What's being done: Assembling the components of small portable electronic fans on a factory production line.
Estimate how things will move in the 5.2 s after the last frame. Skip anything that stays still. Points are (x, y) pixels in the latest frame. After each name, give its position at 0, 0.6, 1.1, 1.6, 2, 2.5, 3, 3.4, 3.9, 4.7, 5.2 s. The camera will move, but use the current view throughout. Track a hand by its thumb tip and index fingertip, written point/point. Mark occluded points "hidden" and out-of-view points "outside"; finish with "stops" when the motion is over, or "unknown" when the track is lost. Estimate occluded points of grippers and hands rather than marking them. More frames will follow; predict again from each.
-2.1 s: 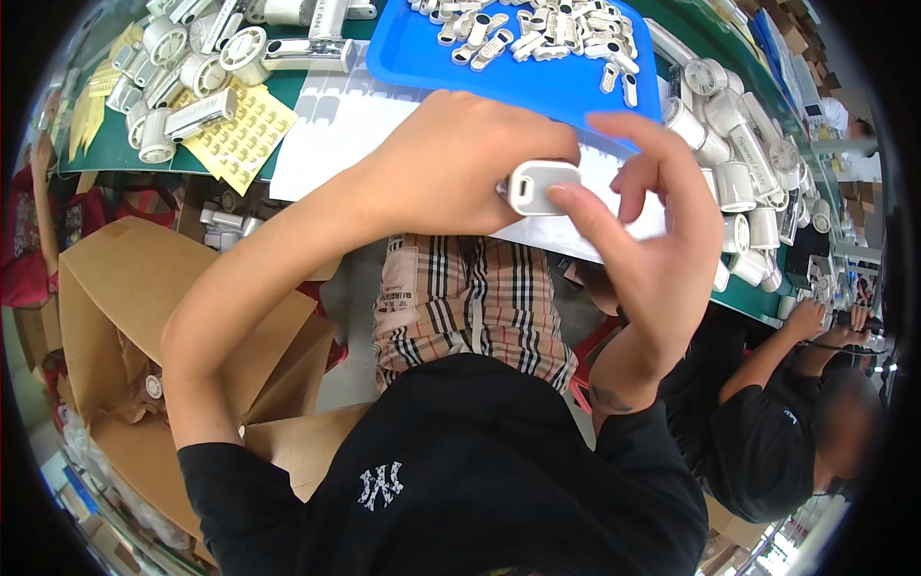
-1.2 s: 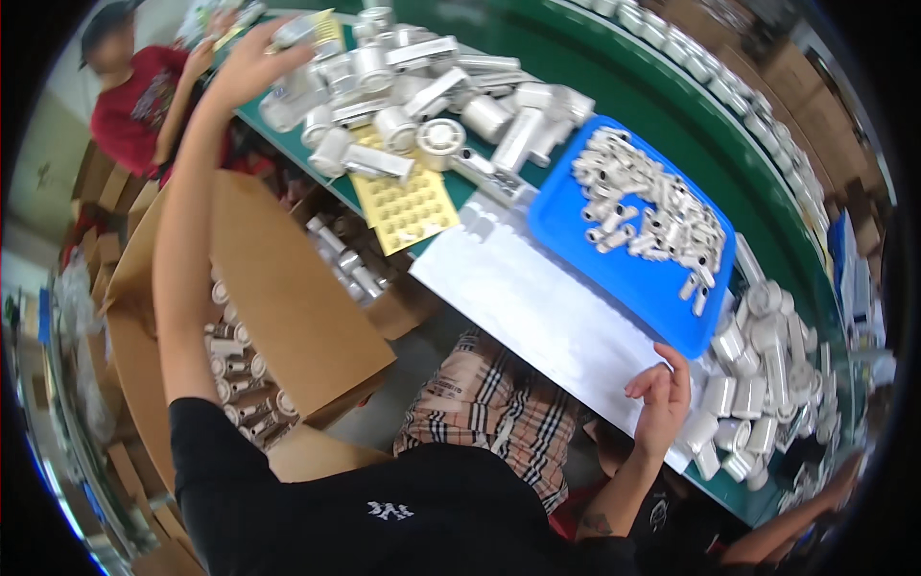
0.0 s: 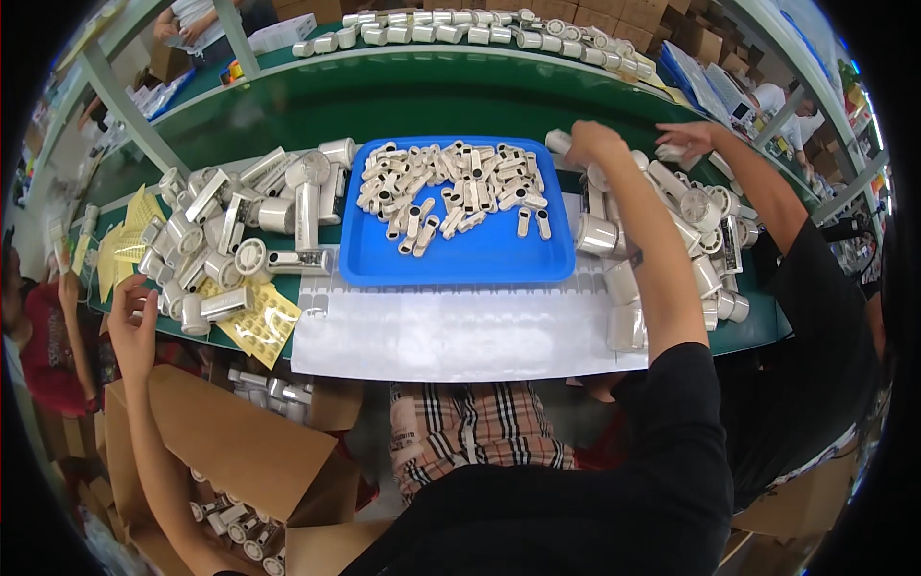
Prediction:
white handheld fan: (567, 147) (470, 301) (436, 330) (428, 329) (428, 330) (426, 335) (435, 328) (425, 338) (422, 338) (437, 331) (434, 330)
white oval button panel with black display: (524, 222) (524, 222) (521, 220) (477, 267) (451, 316) (444, 333) (449, 326) (439, 367) (417, 353) (454, 320) (448, 326)
left hand: (144, 299)/(137, 282) (428, 376)/(469, 330) (416, 378)/(394, 310) (400, 365)/(393, 317) (400, 368)/(407, 324) (411, 367)/(406, 312) (422, 347)/(426, 308) (420, 354)/(427, 311) (417, 355)/(426, 303) (420, 348)/(425, 305) (425, 345)/(426, 307)
right hand: (569, 159)/(575, 145) (470, 229)/(454, 268) (517, 231)/(520, 220) (492, 284)/(478, 259) (470, 321)/(451, 300) (465, 335)/(454, 321) (461, 336)/(447, 321) (456, 359)/(429, 359) (438, 349)/(412, 349) (465, 324)/(451, 299) (463, 335)/(452, 319)

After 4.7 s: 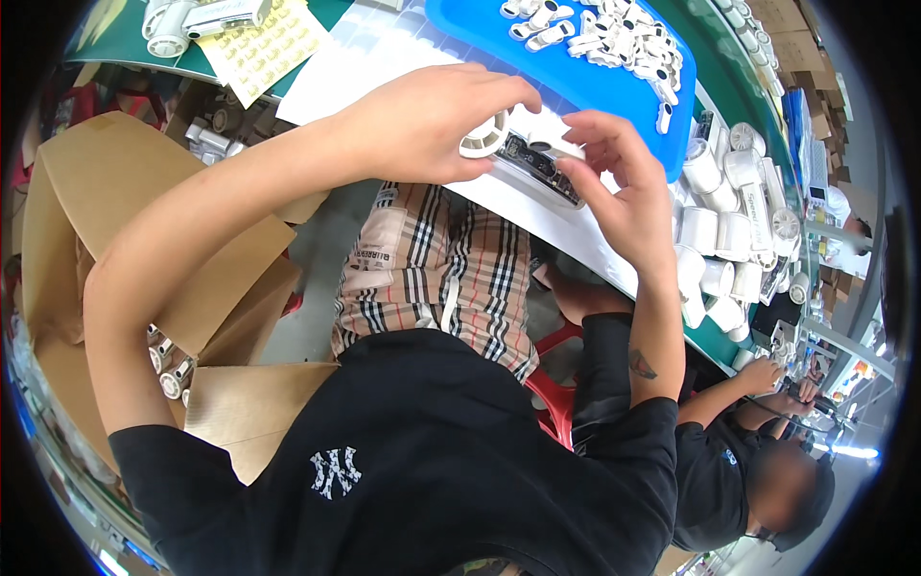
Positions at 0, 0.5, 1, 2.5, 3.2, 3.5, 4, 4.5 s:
white handheld fan: (515, 148) (512, 144) (512, 137) (522, 142) (456, 6) outside hidden (114, 36)
white oval button panel with black display: (555, 147) (540, 150) (536, 139) (532, 160) (501, 12) outside hidden hidden
left hand: (485, 156)/(532, 108) (493, 156)/(532, 111) (500, 153)/(518, 124) (490, 158)/(565, 117) (380, 65)/outside outside unknown
right hand: (567, 160)/(570, 121) (553, 171)/(553, 144) (554, 156)/(551, 144) (531, 175)/(545, 127) (581, 130)/(554, 89) (531, 166)/(521, 123) (521, 173)/(514, 146) (509, 174)/(502, 155)

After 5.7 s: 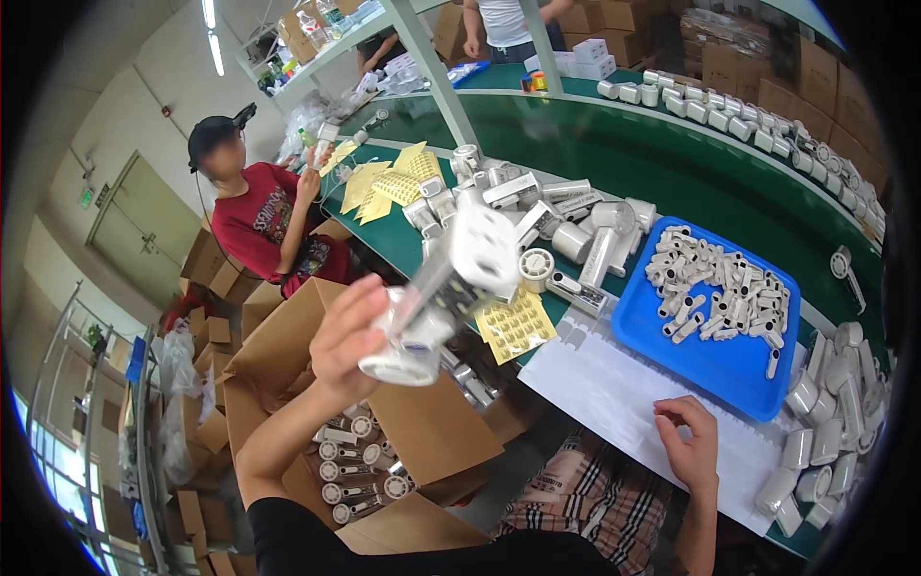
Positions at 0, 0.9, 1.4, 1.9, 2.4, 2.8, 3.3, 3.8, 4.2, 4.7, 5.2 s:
white handheld fan: (439, 300) (574, 309) (527, 278) (635, 401) (702, 388) (695, 434) stops
white oval button panel with black display: (430, 324) (577, 313) (522, 278) (631, 409) hidden hidden hidden hidden hidden hidden hidden
gray base sticker: hidden hidden (566, 320) (704, 274) (746, 329) (753, 415) (708, 439) stops
left hand: (408, 347)/(382, 327) (533, 355)/(530, 321) (504, 339)/(490, 291) (567, 429)/(594, 390) (685, 420)/(730, 343) (690, 446)/(715, 422) (711, 446)/(712, 418) stops
right hand: (665, 418)/(663, 407) (570, 333)/(578, 327) (568, 328)/(572, 318) (752, 323)/(708, 289) (736, 379)/(755, 340) (756, 425)/(782, 400) (712, 444)/(769, 393) (709, 442)/(764, 391) stops

